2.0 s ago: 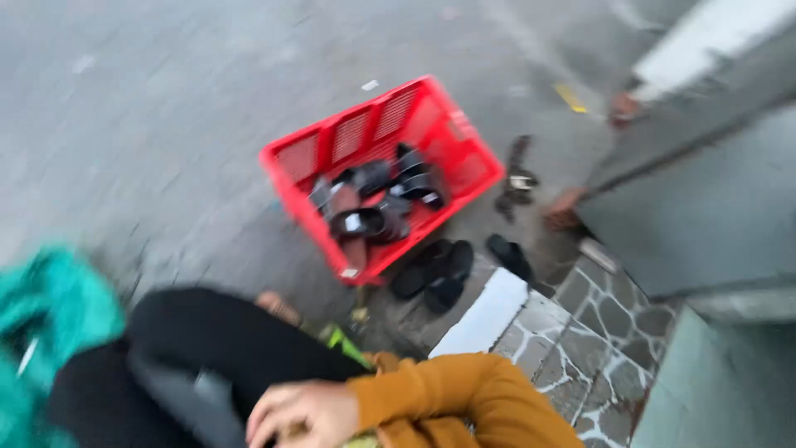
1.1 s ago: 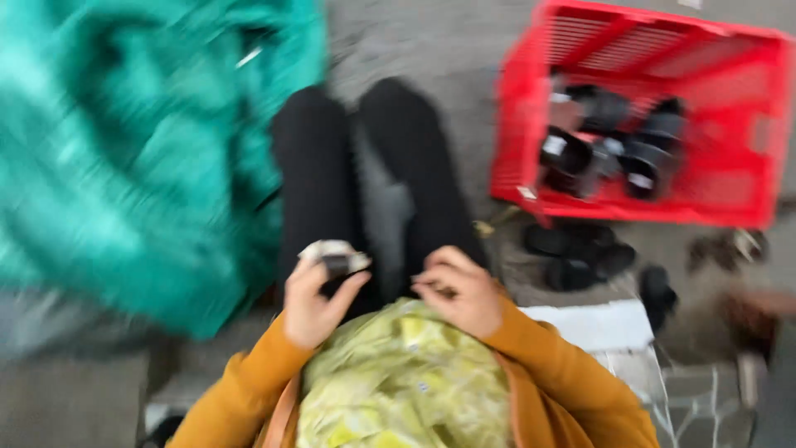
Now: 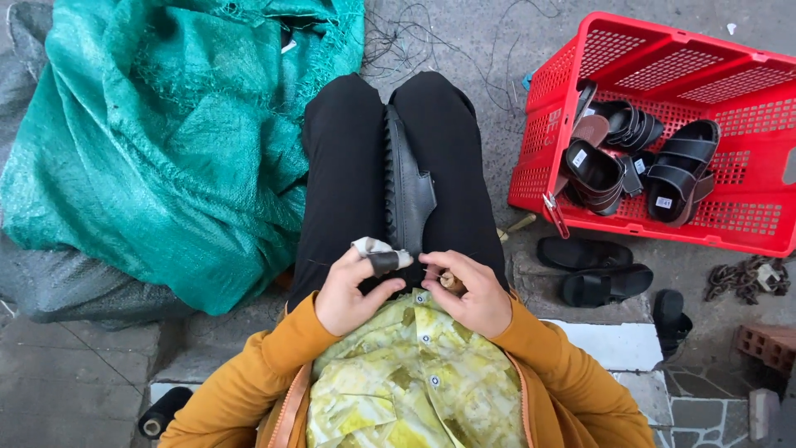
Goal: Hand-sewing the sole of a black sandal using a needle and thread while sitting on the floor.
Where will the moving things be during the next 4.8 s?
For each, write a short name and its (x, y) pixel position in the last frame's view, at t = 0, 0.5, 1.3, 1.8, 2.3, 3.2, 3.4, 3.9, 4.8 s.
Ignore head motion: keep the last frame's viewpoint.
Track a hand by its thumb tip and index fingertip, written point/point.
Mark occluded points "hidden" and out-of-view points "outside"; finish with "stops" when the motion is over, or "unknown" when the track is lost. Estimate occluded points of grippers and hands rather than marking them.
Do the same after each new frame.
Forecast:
wooden-handled sewing awl: (449, 281) (459, 291) (560, 267) (463, 285) (460, 293) (458, 268) (453, 270) (443, 264) (454, 250)
black sandal with ridged sole: (407, 193) (407, 193) (407, 193) (407, 193) (405, 189) (399, 189) (395, 190) (387, 194) (407, 198)
black sewing thread: hidden hidden (467, 266) hidden hidden hidden hidden hidden (346, 262)
left hand: (408, 280)/(407, 259) (413, 289)/(407, 278) (432, 283)/(410, 195) (421, 298)/(400, 245) (368, 159)/(374, 199) (418, 289)/(405, 226) (422, 290)/(407, 227) (426, 288)/(403, 227) (388, 300)/(375, 296)
right hand: (426, 284)/(421, 264) (436, 295)/(434, 295) (621, 251)/(604, 243) (452, 297)/(439, 258) (442, 296)/(431, 290) (455, 273)/(416, 258) (448, 280)/(419, 259) (437, 279)/(419, 260) (461, 293)/(452, 291)

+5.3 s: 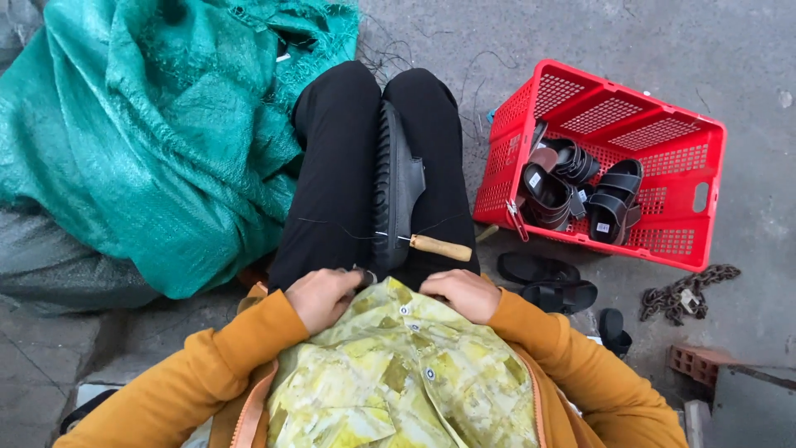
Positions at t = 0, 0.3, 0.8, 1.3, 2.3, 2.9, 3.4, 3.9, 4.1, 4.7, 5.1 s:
wooden-handled sewing awl: (434, 246) (434, 246) (434, 246) (434, 246) (424, 255) (410, 262) (441, 270) (662, 163) (453, 249) (434, 250) (425, 255)
black sewing thread: (338, 228) (338, 228) hidden hidden (345, 237) (328, 236) (314, 235) (438, 243) hidden hidden hidden
left hand: (347, 300)/(357, 288) (358, 295)/(371, 276) (355, 284)/(356, 285) (351, 266)/(351, 266) (323, 229)/(327, 224) (383, 282)/(381, 267) (402, 269)/(398, 275) (394, 285)/(378, 265) (387, 271)/(372, 278) (334, 163)/(333, 146) (389, 279)/(386, 240)
right hand: (427, 302)/(419, 302) (425, 300)/(416, 296) (421, 291)/(423, 293) (417, 271)/(415, 266) (433, 274)/(423, 260) (407, 278)/(400, 257) (455, 281)/(455, 283) (653, 198)/(643, 195) (483, 269)/(465, 239) (435, 269)/(407, 257) (427, 274)/(405, 253)

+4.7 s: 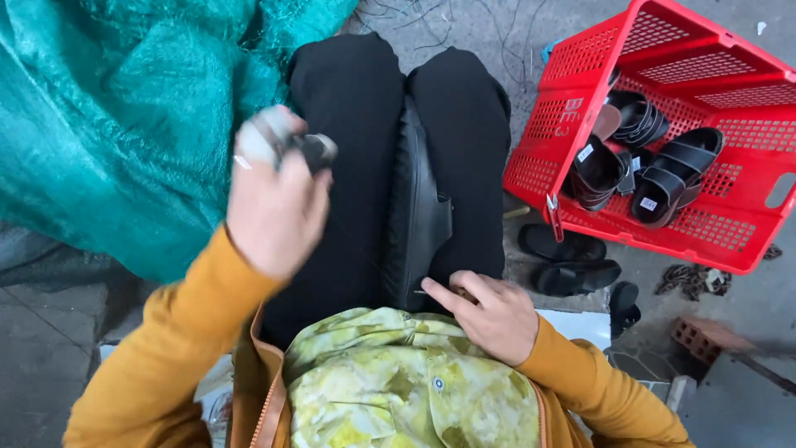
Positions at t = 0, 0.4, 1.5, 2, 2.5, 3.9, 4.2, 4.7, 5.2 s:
wooden-handled sewing awl: (458, 292) (445, 289) (437, 296) (454, 298) (454, 286) (432, 284) (430, 288) (479, 306) hidden
left hand: (329, 165)/(327, 140) (397, 296)/(397, 251) (405, 321)/(406, 315) (397, 300)/(391, 302) (334, 175)/(327, 153) (355, 321)/(360, 328) (391, 299)/(386, 290) (414, 303)/(424, 287) (413, 319)/(410, 311)
right hand: (454, 299)/(422, 280) (444, 295)/(419, 272) (458, 305)/(445, 295) (458, 315)/(451, 278) (449, 300)/(423, 275) (433, 294)/(423, 274) (427, 297)/(419, 278) (488, 313)/(457, 296) (655, 264)/(651, 241)

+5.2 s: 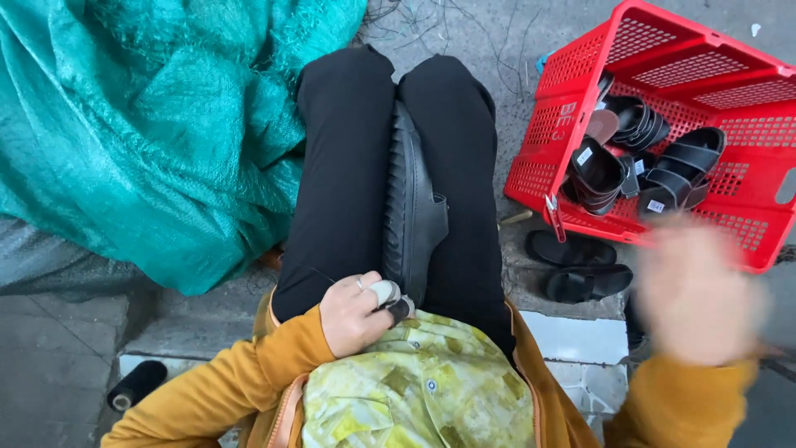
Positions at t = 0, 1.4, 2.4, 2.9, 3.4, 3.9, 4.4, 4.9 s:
wooden-handled sewing awl: hidden (455, 286) (432, 285) (459, 291) (462, 292) (451, 291) (444, 287) (438, 289)
black sewing thread: hidden hidden hidden hidden (316, 264) (443, 265) (318, 261) (310, 262)
left hand: (411, 314)/(408, 306) (345, 194)/(352, 164) (386, 290)/(402, 285) (412, 293)/(398, 286) (406, 307)/(406, 301) (417, 322)/(408, 294) (425, 296)/(406, 288) (411, 296)/(403, 272)
right hand: (650, 254)/(644, 232) (454, 292)/(421, 271) (430, 294)/(423, 274) (466, 297)/(438, 274) (493, 296)/(486, 283) (462, 301)/(456, 287) (455, 291)/(449, 290) (448, 293)/(444, 294)

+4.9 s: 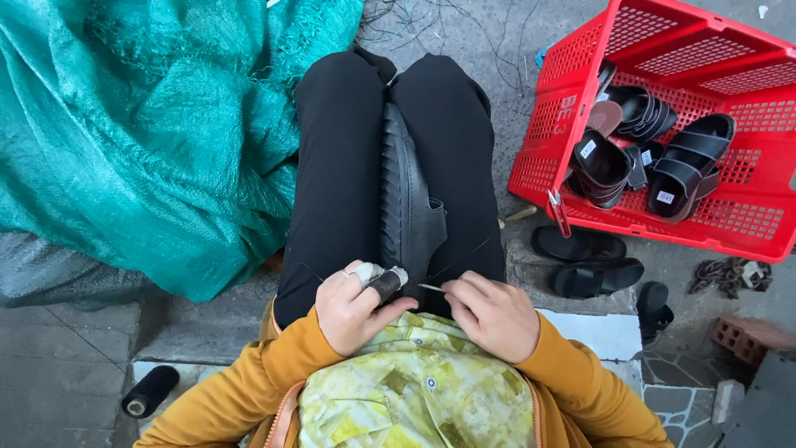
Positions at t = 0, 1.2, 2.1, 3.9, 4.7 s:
wooden-handled sewing awl: (440, 290) (454, 286) (430, 279) (656, 206) (457, 276)
left hand: (413, 298)/(404, 274) (319, 139)/(326, 151) (407, 302)/(383, 274) (408, 306)/(401, 282) (343, 188)/(338, 152)
right hand: (451, 294)/(447, 295) (448, 298)/(429, 270) (428, 292)/(418, 268) (653, 234)/(659, 211) (456, 280)/(422, 262)

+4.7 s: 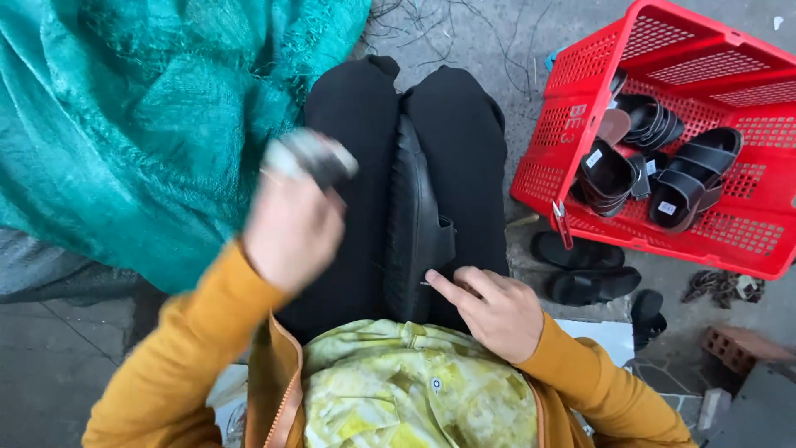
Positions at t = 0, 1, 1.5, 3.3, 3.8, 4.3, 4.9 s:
wooden-handled sewing awl: (460, 286) (432, 283) (472, 295) (443, 295) (445, 288) (500, 271) (464, 290)
left hand: (346, 192)/(342, 155) (397, 291)/(397, 274) (355, 278)/(376, 235) (414, 318)/(416, 313) (411, 324)/(420, 308) (409, 299)/(387, 273) (356, 183)/(339, 162)
right hand: (459, 290)/(425, 271) (427, 294)/(424, 276) (484, 305)/(456, 282) (464, 307)/(452, 292) (460, 299)/(447, 287) (527, 296)/(525, 251) (457, 298)/(428, 275)

